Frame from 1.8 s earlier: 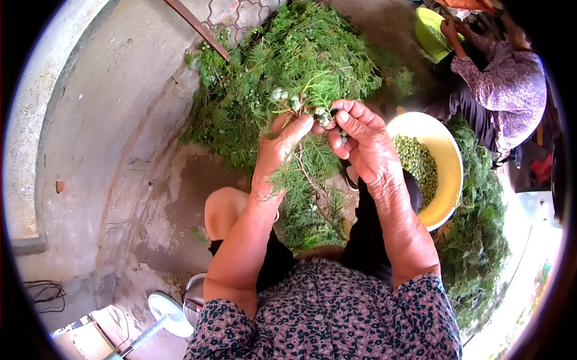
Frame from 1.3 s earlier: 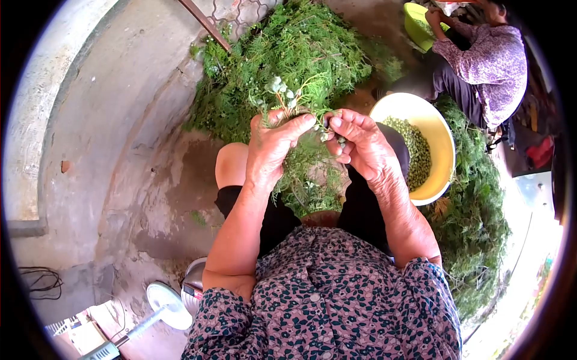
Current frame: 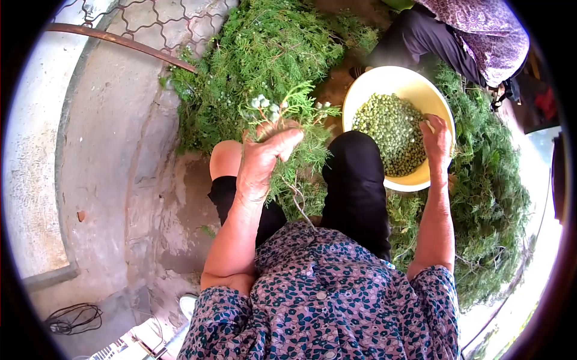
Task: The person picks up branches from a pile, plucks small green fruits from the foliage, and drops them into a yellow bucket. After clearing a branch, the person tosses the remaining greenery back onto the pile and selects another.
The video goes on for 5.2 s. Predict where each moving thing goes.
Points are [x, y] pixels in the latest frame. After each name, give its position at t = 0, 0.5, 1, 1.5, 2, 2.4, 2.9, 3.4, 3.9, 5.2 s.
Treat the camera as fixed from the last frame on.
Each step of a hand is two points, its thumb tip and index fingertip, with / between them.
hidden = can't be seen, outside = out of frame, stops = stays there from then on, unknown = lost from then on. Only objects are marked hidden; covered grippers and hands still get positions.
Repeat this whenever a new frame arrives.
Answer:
green cypress branch: [293, 148] [300, 178] [267, 190] [261, 192] [259, 194] [260, 195] [267, 196] [268, 194] [273, 198] [282, 203]
left hand: [298, 133]/[298, 129] [314, 167]/[312, 167] [269, 174]/[267, 166] [260, 175]/[258, 169] [257, 178]/[259, 172] [257, 181]/[258, 174] [262, 183]/[260, 179] [261, 181]/[261, 177] [273, 183]/[274, 185] [291, 196]/[290, 195]
right hand: [423, 123]/[427, 114] [326, 152]/[324, 140] [297, 159]/[296, 151] [272, 163]/[276, 154] [263, 182]/[263, 165] [290, 152]/[286, 155] [282, 158]/[276, 156] [305, 135]/[300, 131] [273, 171]/[269, 156] [300, 173]/[299, 169]

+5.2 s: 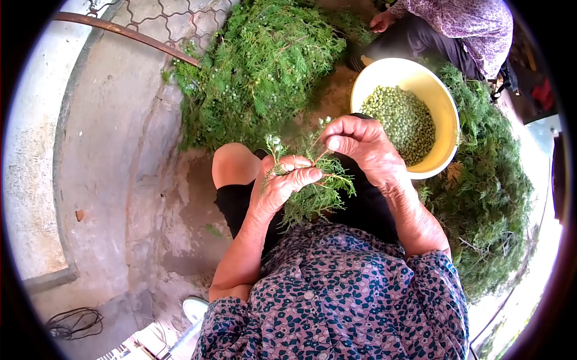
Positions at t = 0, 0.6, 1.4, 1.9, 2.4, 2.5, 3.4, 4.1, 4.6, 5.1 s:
green cypress branch: [307, 178] [305, 173] [299, 172] [298, 169] [299, 177] [300, 178] [298, 179] [299, 183] [296, 179] [288, 178]
left hand: [318, 170]/[313, 171] [316, 158]/[316, 160] [289, 150]/[292, 144] [284, 149]/[286, 143] [289, 154]/[290, 156] [292, 156]/[292, 157] [295, 160]/[296, 154] [303, 165]/[302, 166] [286, 151]/[288, 146] [258, 147]/[266, 152]
right hand: [328, 143]/[325, 141] [339, 141]/[335, 113] [343, 143]/[340, 135] [328, 140]/[328, 124] [300, 159]/[293, 146] [301, 159]/[296, 147] [324, 129]/[316, 128] [300, 153]/[296, 154] [316, 142]/[308, 131] [379, 106]/[378, 94]

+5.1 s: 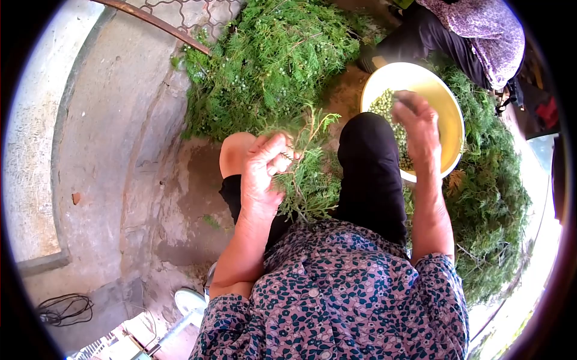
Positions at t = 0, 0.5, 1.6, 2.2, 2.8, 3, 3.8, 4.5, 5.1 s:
green cypress branch: [305, 169] [305, 166] [313, 138] [295, 147] [300, 156] [301, 157] [307, 165] [307, 169] [312, 159]
handful of small green fruits: hidden hidden hidden hidden hidden [319, 125] [328, 120] [336, 115] [402, 106]
left hand: [277, 135]/[284, 141] [254, 130]/[265, 136] [323, 150]/[320, 135] [288, 126]/[286, 119] [298, 139]/[299, 133] [298, 139]/[297, 137] [308, 156]/[309, 147] [307, 149]/[312, 153] [308, 133]/[313, 132]
right hand: [396, 106]/[395, 95] [328, 142]/[323, 140] [306, 155]/[308, 142] [308, 154]/[312, 136] [312, 132]/[305, 117] [320, 130]/[313, 120] [340, 115]/[324, 110] [340, 118]/[333, 112] [408, 109]/[401, 103]

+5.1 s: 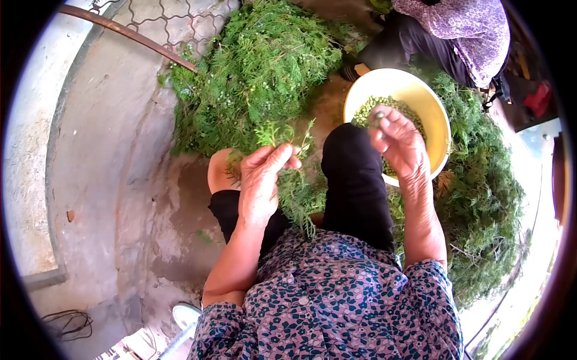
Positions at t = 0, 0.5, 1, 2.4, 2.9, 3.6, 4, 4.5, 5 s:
handful of small green fruits: [379, 116] [307, 143] [320, 136] [299, 161] [310, 165] hidden hidden hidden hidden
left hand: [284, 150]/[290, 149] [299, 160]/[301, 155] [288, 160]/[284, 144] [285, 161]/[276, 149] [288, 164]/[280, 151] [276, 156]/[272, 145] [286, 153]/[281, 142] [296, 153]/[289, 140] [289, 147]/[295, 137]
right hand: [385, 118]/[377, 112] [315, 141]/[305, 134] [326, 132]/[317, 122] [302, 156]/[296, 154] [307, 144]/[301, 144] [414, 120]/[423, 109] [303, 164]/[300, 151] [395, 123]/[398, 109] [294, 164]/[286, 153]

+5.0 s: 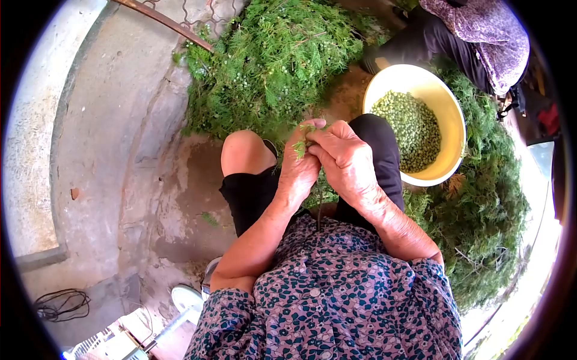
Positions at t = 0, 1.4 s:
green cypress branch: [316, 169] [301, 158]
left hand: [314, 132]/[319, 122] [274, 132]/[276, 116]
right hand: [318, 150]/[312, 137] [331, 150]/[327, 159]

